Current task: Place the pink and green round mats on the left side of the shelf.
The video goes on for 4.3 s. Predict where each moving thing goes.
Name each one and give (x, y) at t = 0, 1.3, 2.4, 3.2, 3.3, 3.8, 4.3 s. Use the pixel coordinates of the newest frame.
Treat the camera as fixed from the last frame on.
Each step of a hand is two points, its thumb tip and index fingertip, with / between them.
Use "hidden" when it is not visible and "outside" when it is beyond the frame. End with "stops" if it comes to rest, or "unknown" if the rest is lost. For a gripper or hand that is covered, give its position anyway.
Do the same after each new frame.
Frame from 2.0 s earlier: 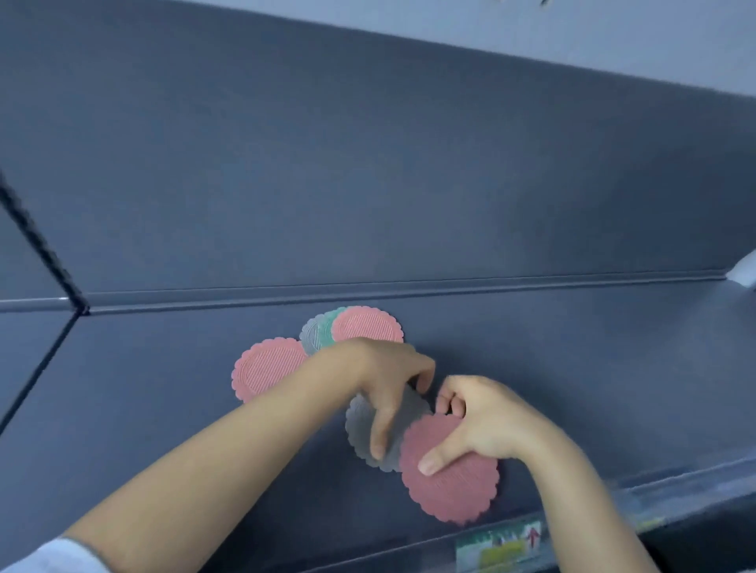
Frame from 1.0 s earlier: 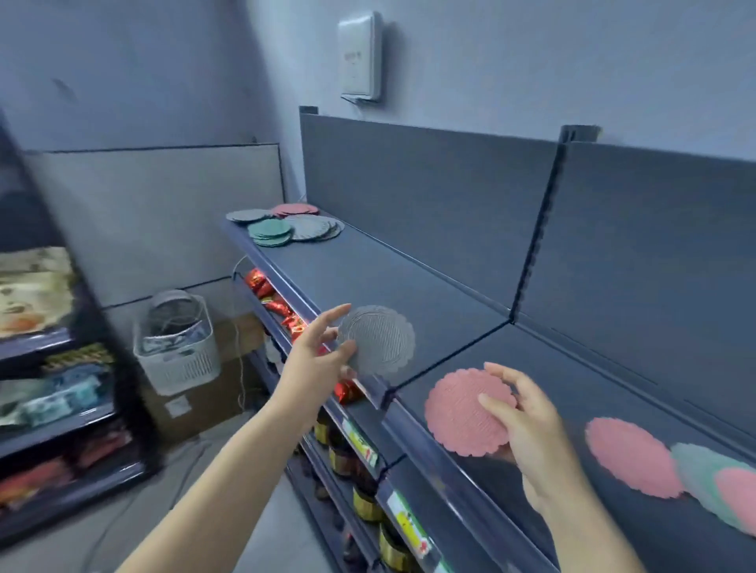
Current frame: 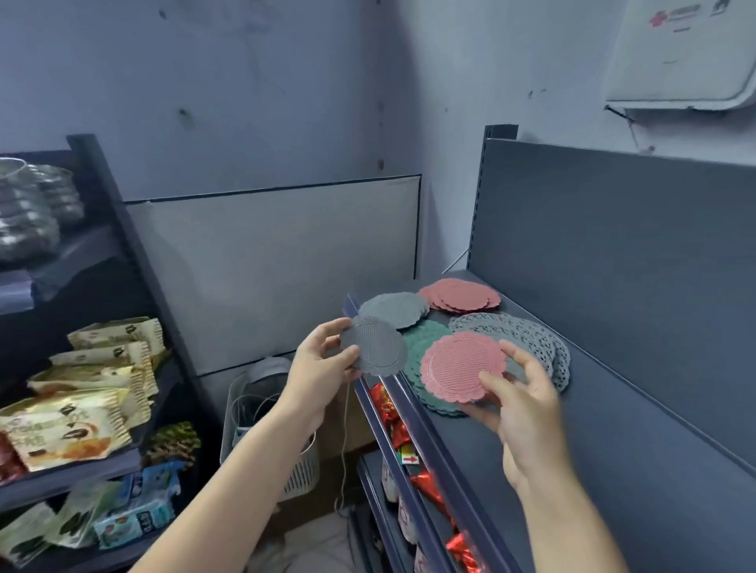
gray scalloped round mat: (373, 346) (376, 298) hidden hidden hidden hidden hidden
pink scalloped round mat: (463, 366) (425, 273) hidden hidden hidden hidden hidden
left hand: (355, 346)/(354, 323) (520, 341)/(540, 320) unknown
right hand: (481, 376)/(495, 340) (539, 371)/(566, 363) unknown

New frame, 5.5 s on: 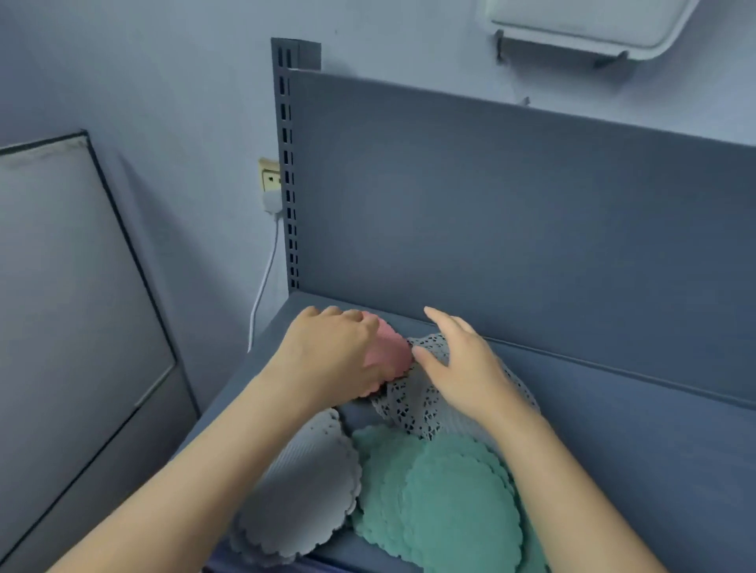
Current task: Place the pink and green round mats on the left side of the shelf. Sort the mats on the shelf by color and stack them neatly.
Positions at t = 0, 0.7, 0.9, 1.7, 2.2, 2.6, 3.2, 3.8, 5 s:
pink scalloped round mat: outside outside outside outside outside outside hidden (371, 381) hidden
gray scalloped round mat: hidden outside outside outside outside outside outside (527, 418) (322, 447)
stack of gray lace-edged mats: (443, 402) (443, 402) (443, 402) (443, 402) (443, 402) (443, 402) (443, 402) (443, 402) (459, 405)
left hand: (401, 360)/(376, 321) outside outside outside outside outside unknown
right hand: (416, 342)/(425, 300) outside outside outside outside outside outside (546, 411)/(561, 364) (486, 436)/(540, 397)

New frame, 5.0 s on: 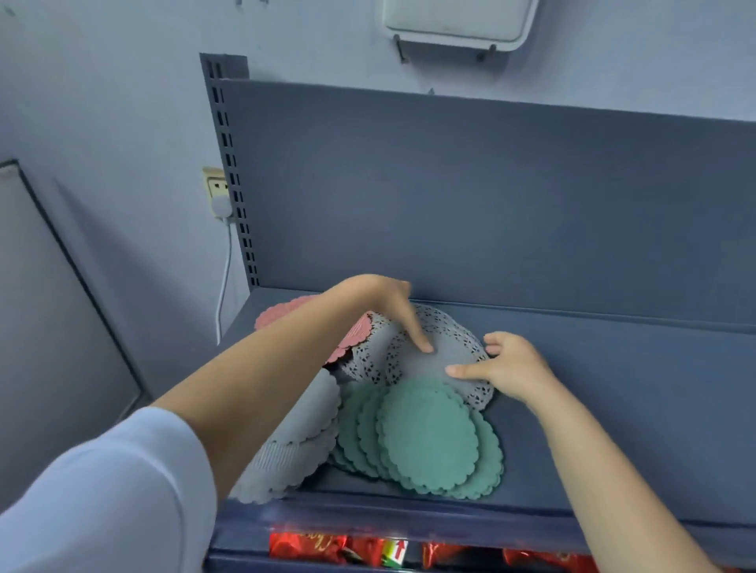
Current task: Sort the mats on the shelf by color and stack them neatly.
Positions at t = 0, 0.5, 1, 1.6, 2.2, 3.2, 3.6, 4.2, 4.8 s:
stack of gray lace-edged mats: (419, 358) (422, 355) (458, 340) outside outside outside outside outside outside
left hand: (432, 347)/(408, 295) (434, 342)/(404, 305) (472, 330)/(477, 294) outside outside outside outside outside outside
right hand: (442, 374)/(485, 339) (442, 366)/(487, 352) (474, 360)/(521, 337) outside outside outside outside outside outside

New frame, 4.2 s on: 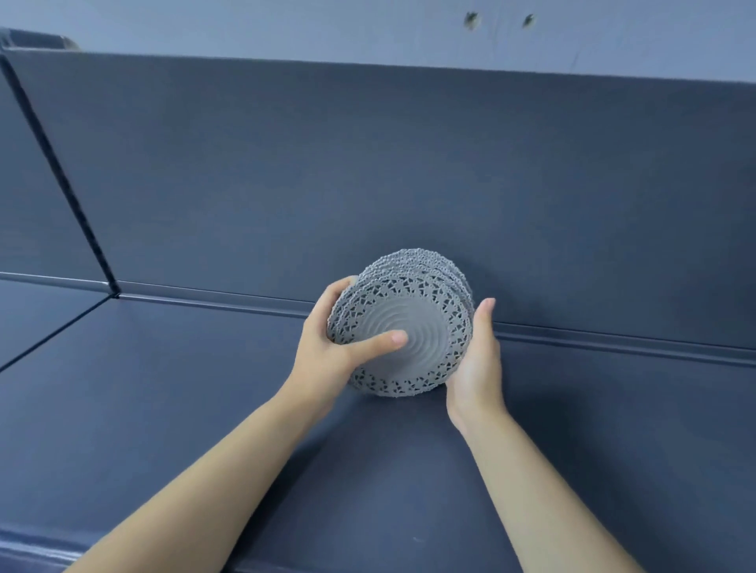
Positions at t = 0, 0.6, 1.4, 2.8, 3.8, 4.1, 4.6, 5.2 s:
stack of gray lace-edged mats: (402, 325) (399, 334) (395, 347) hidden hidden hidden (381, 379) (381, 379)
left hand: (404, 341)/(377, 287) (395, 348)/(367, 287) (392, 327)/(370, 311) outside outside outside outside outside/(707, 526)
right hand: (487, 286)/(449, 296) (466, 294)/(422, 302) (411, 317)/(420, 317) outside outside outside outside outside

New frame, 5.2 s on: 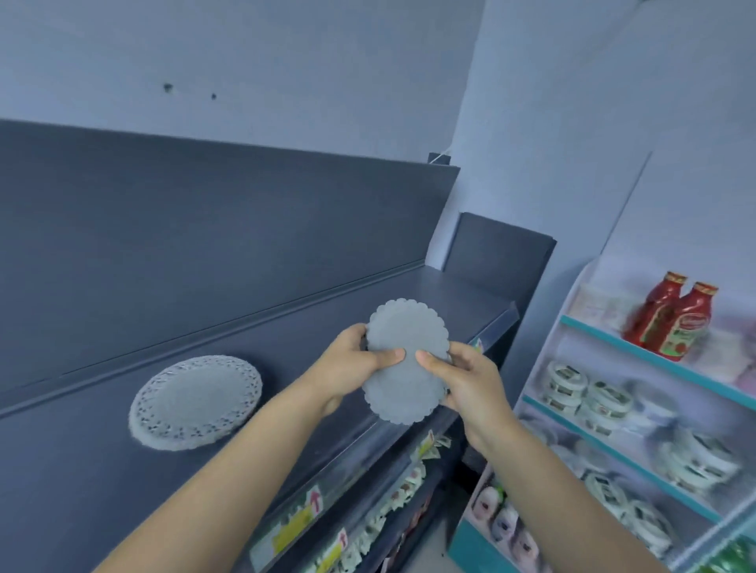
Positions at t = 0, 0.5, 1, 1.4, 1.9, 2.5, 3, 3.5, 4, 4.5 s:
stack of gray scalloped mats: (406, 360) (450, 269) (419, 271) (420, 269) (417, 271) (419, 272) (439, 291) (435, 294) hidden hidden
left hand: (405, 351)/(393, 335) (439, 284)/(425, 273) (409, 290)/(384, 269) (414, 283)/(396, 266) (418, 285)/(390, 262) (414, 276)/(390, 278) (443, 306)/(417, 293) (448, 307)/(401, 285) (350, 426)/(283, 414) unknown
right hand: (418, 355)/(421, 347) (444, 261)/(430, 265) (405, 253)/(395, 272) (400, 261)/(402, 266) (399, 259)/(397, 270) (405, 260)/(396, 269) (422, 290)/(425, 295) (425, 285)/(417, 288) (372, 343)/(339, 315) unknown

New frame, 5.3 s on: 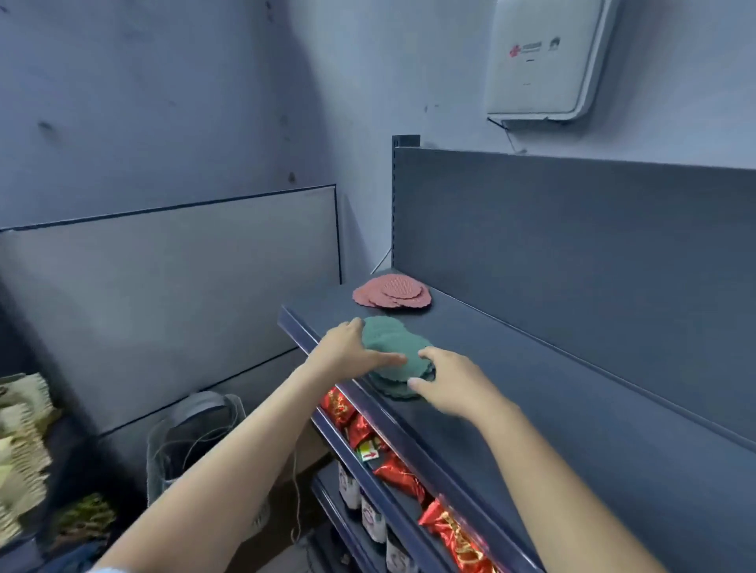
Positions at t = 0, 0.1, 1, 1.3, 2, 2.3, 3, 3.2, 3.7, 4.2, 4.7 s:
stack of green scalloped mats: (397, 356) (398, 355) (683, 479) hidden hidden hidden hidden hidden hidden hidden hidden
left hand: (409, 356)/(365, 330) (404, 353)/(369, 317) (647, 478)/(662, 399) unknown
right hand: (407, 379)/(418, 349) (396, 368)/(423, 340) (664, 499)/(679, 461) unknown

